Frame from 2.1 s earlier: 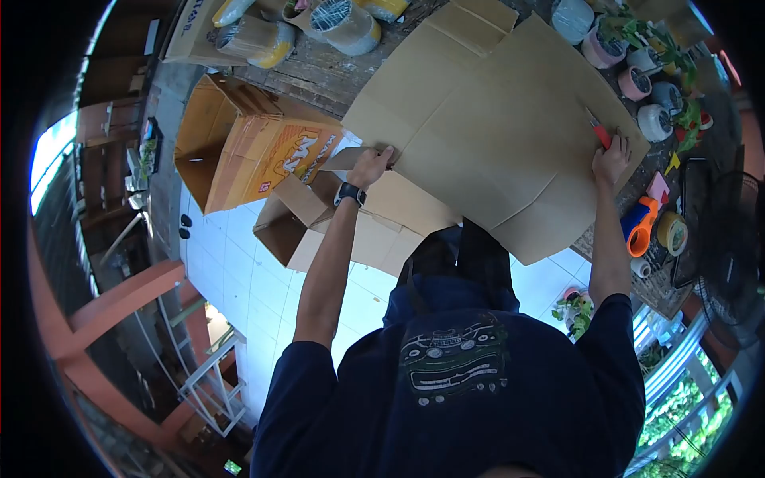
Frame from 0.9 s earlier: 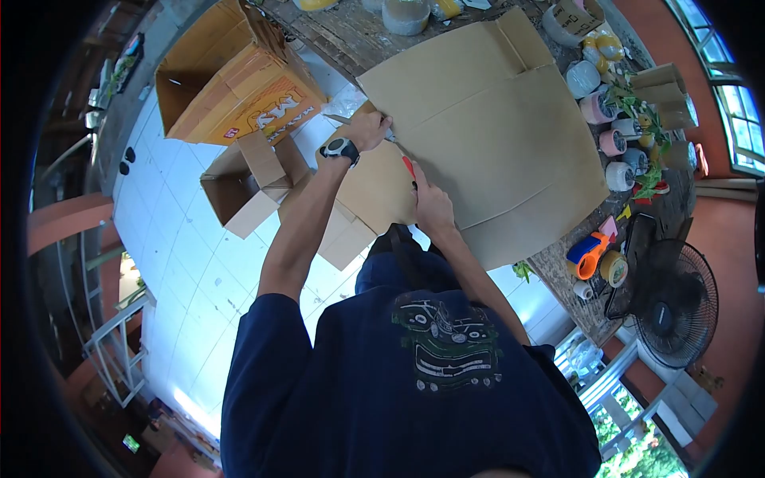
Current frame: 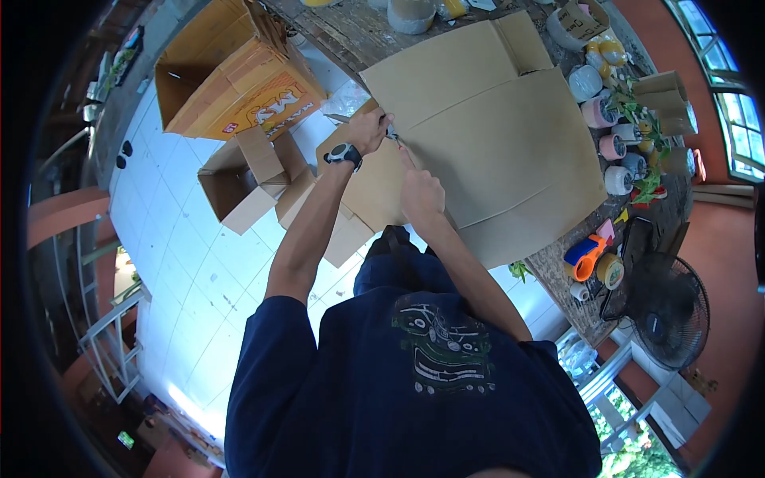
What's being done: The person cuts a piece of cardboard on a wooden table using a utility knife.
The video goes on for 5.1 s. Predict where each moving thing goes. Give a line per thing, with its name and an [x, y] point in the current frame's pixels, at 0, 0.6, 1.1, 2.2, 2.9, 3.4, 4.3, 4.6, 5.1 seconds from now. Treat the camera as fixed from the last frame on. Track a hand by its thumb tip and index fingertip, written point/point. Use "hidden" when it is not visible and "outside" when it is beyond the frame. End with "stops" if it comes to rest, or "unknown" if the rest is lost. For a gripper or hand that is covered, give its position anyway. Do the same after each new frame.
red utility knife: [403, 151] [403, 151] [409, 159] [429, 190] [435, 204] [438, 207] [432, 208] [431, 211] [438, 214]
left hand: [393, 114]/[383, 122] [392, 115]/[384, 121] [391, 114]/[384, 119] [391, 111]/[384, 120] [410, 138]/[386, 121] [421, 146]/[398, 126] [429, 152]/[406, 131] [425, 151]/[402, 125] [420, 154]/[397, 125]
right hand: [411, 184]/[408, 147] [410, 184]/[411, 156] [416, 188]/[415, 159] [434, 214]/[432, 185] [432, 218]/[436, 192] [433, 222]/[437, 195] [426, 213]/[439, 213] [424, 213]/[430, 227] [430, 213]/[434, 228]

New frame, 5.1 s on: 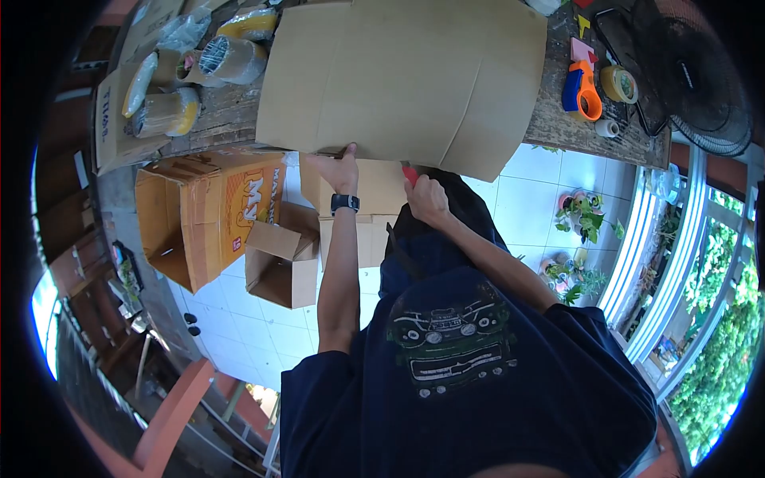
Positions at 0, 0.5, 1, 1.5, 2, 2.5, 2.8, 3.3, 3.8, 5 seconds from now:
large brown cardboard sheet: [403, 76] [401, 77] [414, 80] [411, 83] [422, 91] [428, 93] [436, 89] [340, 93] [208, 150] [438, 25]
red utility knife: [411, 176] [422, 181] [440, 184] [500, 219] [556, 220] [551, 184] [559, 180] [591, 80] outside outside
left hand: [353, 145]/[315, 144] [352, 139]/[315, 141] [351, 139]/[315, 143] [350, 146]/[321, 144] [355, 169]/[333, 165] [358, 184]/[359, 186] [344, 212]/[345, 202] [259, 310]/[256, 288] outside [283, 444]/[213, 471]
right hand: [403, 182]/[420, 188] [416, 186]/[431, 195] [434, 188]/[447, 200] [498, 228]/[510, 228] [542, 221]/[540, 216] [533, 189]/[547, 195] [542, 191]/[558, 198] [557, 83]/[588, 87] outside outside

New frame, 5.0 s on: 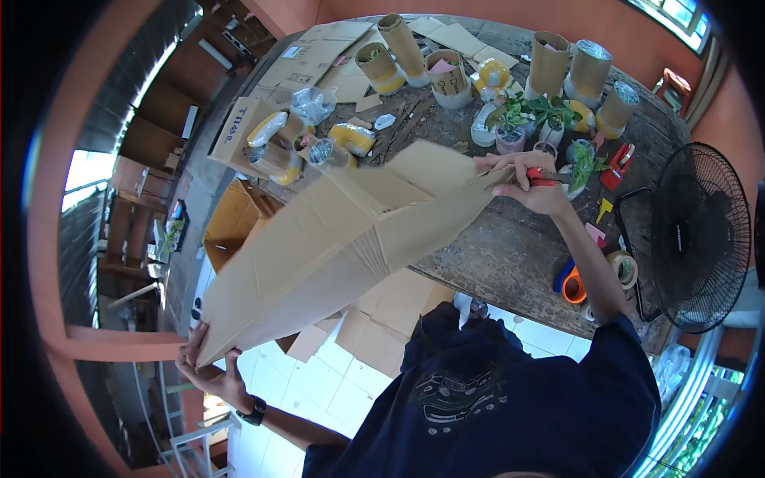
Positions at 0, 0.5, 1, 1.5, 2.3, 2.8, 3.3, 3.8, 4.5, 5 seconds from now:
large brown cardboard sheet: [353, 245] [360, 245] [343, 265] [378, 217] [438, 242] [418, 170] [406, 200] [424, 228] [428, 213] [429, 215]
red utility knife: [539, 177] [500, 161] [534, 237] [555, 229] [538, 220] [518, 109] [357, 91] [420, 155] [475, 250] [528, 242]
left hand: [238, 351]/[193, 342] [202, 315]/[198, 311] [191, 245]/[182, 231] [250, 167]/[248, 167] [384, 167]/[376, 160] [294, 164]/[292, 158] [321, 230]/[324, 228] [353, 238]/[350, 243] [379, 221]/[369, 198] [426, 236]/[416, 189]
right hand: [494, 190]/[525, 185] [475, 157]/[474, 117] [511, 259]/[489, 168] [516, 214]/[528, 208] [521, 222]/[542, 211] [500, 111]/[510, 79] [362, 105]/[348, 86] [418, 164]/[413, 143] [468, 247]/[471, 227] [520, 241]/[532, 233]

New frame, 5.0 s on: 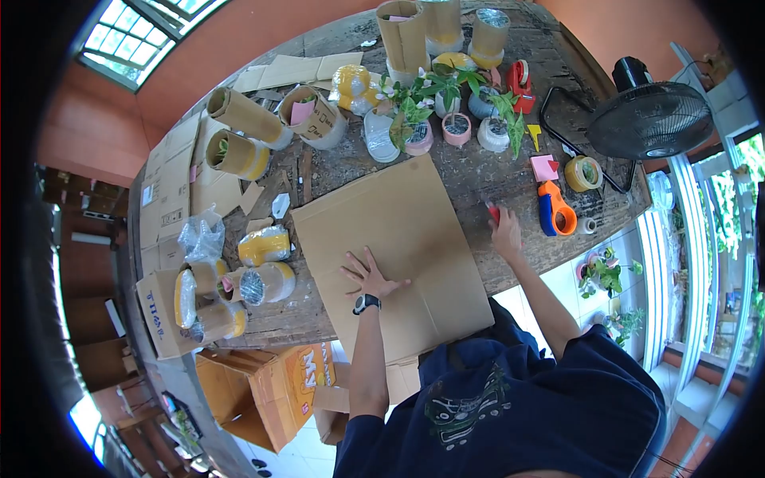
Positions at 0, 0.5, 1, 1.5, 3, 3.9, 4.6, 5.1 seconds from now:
red utility knife: [494, 214] [505, 194] [515, 203] stops
leafy plant in white pot: [494, 134] [494, 134] [495, 133] [476, 273] [514, 138] stops
pink-leaved plant in blue ribbed pot: [483, 104] [483, 104] [483, 104] [483, 104] [483, 104] [481, 101] [478, 101] [502, 164]
right hand: [492, 222]/[497, 206] [498, 170]/[516, 149] [484, 142]/[507, 122] [478, 290]/[474, 256] [500, 142]/[527, 131] [474, 108]/[502, 98] [468, 101]/[493, 89] [498, 165]/[515, 153]

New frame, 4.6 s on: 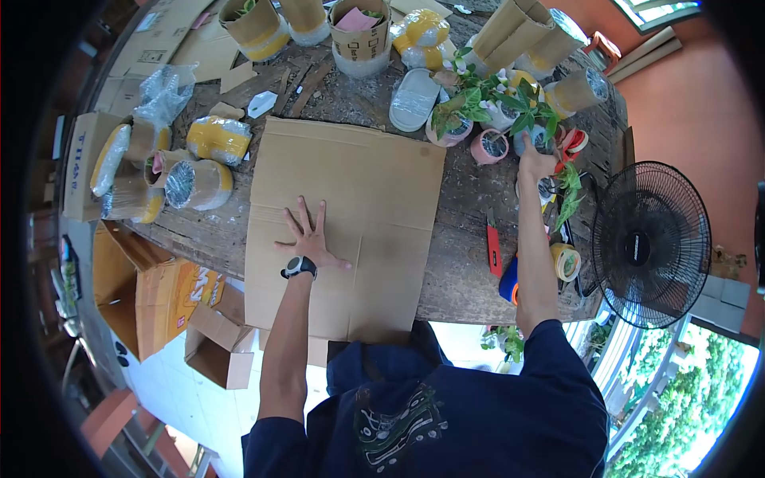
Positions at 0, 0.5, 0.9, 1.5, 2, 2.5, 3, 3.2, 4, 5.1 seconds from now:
red utility knife: [494, 247] [494, 247] [494, 247] [494, 247] [494, 247] [494, 247] [493, 240] [493, 249] [380, 190] [372, 155]
pink-leaved plant in blue ribbed pot: [531, 140] [519, 218] [442, 305] [385, 335] [411, 315] [470, 225] stops
right hand: [523, 133]/[551, 141] [518, 219]/[537, 216] [443, 316]/[456, 295] [392, 357]/[384, 323] [404, 336]/[413, 300] [456, 235]/[487, 220] [489, 253]/[500, 247] [490, 260]/[500, 254] [371, 203]/[387, 189] [361, 183]/[380, 151]

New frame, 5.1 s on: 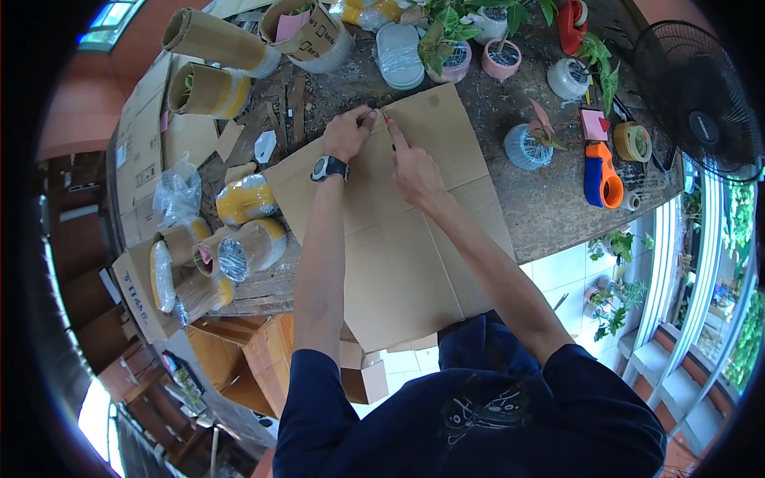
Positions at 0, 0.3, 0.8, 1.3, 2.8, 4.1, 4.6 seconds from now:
large brown cardboard sheet: [394, 217] [394, 217] [394, 217] [398, 216] [395, 208] [387, 193] [380, 181]
red utility knife: [391, 130] [394, 132] [391, 124] [393, 128] [405, 148] [412, 181] [459, 193]
left hand: [374, 115]/[371, 114] [375, 115]/[370, 114] [375, 117]/[371, 114] [381, 113]/[378, 114] [399, 100]/[386, 100] [370, 82]/[361, 89] [353, 77]/[347, 76]
right hand: [396, 162]/[396, 122] [398, 167]/[396, 123] [396, 161]/[394, 119] [399, 165]/[402, 127] [423, 187]/[420, 148] [427, 218]/[421, 177] [465, 221]/[468, 186]

